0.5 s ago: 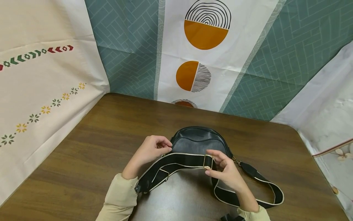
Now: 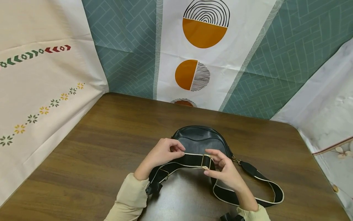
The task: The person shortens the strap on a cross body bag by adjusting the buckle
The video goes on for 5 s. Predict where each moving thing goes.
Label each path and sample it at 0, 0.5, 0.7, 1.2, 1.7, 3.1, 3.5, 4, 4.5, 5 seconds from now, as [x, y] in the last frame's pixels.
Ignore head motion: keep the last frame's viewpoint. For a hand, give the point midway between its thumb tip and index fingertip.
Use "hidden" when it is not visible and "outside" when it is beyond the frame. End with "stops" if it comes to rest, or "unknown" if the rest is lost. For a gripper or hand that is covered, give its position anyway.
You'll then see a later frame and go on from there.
left hand: [183, 153] [198, 159] [200, 163] [203, 166] [202, 167] [204, 169] [206, 170] [204, 167] [202, 169] [204, 173]
right hand: [204, 162] [204, 161] [205, 162] [206, 160] [207, 166] [206, 166] [207, 165] [211, 167] [210, 165] [205, 167]

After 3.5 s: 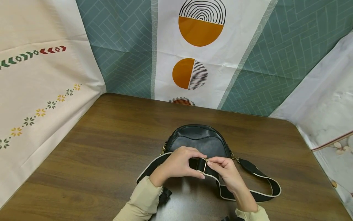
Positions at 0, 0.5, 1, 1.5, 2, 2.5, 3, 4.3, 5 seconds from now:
left hand: [205, 168] [203, 165] [201, 167] [203, 171] [201, 169] [201, 167] [202, 168] [201, 169] [198, 170]

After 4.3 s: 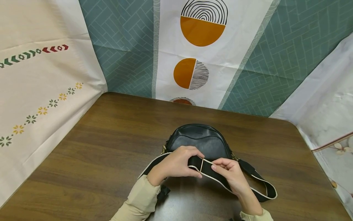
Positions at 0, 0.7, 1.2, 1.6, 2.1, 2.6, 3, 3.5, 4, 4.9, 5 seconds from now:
right hand: [210, 167] [207, 167] [207, 166] [206, 165] [203, 165] [202, 163] [202, 163] [206, 165] [204, 162] [210, 166] [210, 165]

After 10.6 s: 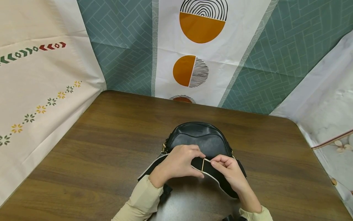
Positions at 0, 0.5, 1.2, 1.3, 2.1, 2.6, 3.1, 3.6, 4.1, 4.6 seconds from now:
black crossbody bag strap with white edges and buckle: [202, 165] [203, 167] [203, 164] [203, 164] [204, 161] [204, 156] stops
left hand: [204, 169] [205, 170] [205, 168] [206, 168] [206, 163] [202, 152] [201, 161] [204, 164] [207, 162] [207, 163]
right hand: [209, 165] [206, 164] [206, 167] [205, 167] [202, 164] [205, 164] [208, 160] stops

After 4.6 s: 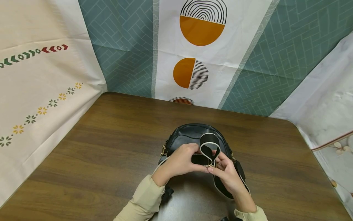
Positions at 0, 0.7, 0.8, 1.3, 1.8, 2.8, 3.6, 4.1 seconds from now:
left hand: [206, 165] [200, 157] [199, 157] [187, 154] [170, 150] [159, 146] [199, 160] [209, 166]
right hand: [207, 161] [208, 162] [208, 162] [212, 161] [216, 162] [217, 161] [209, 162] [210, 160]

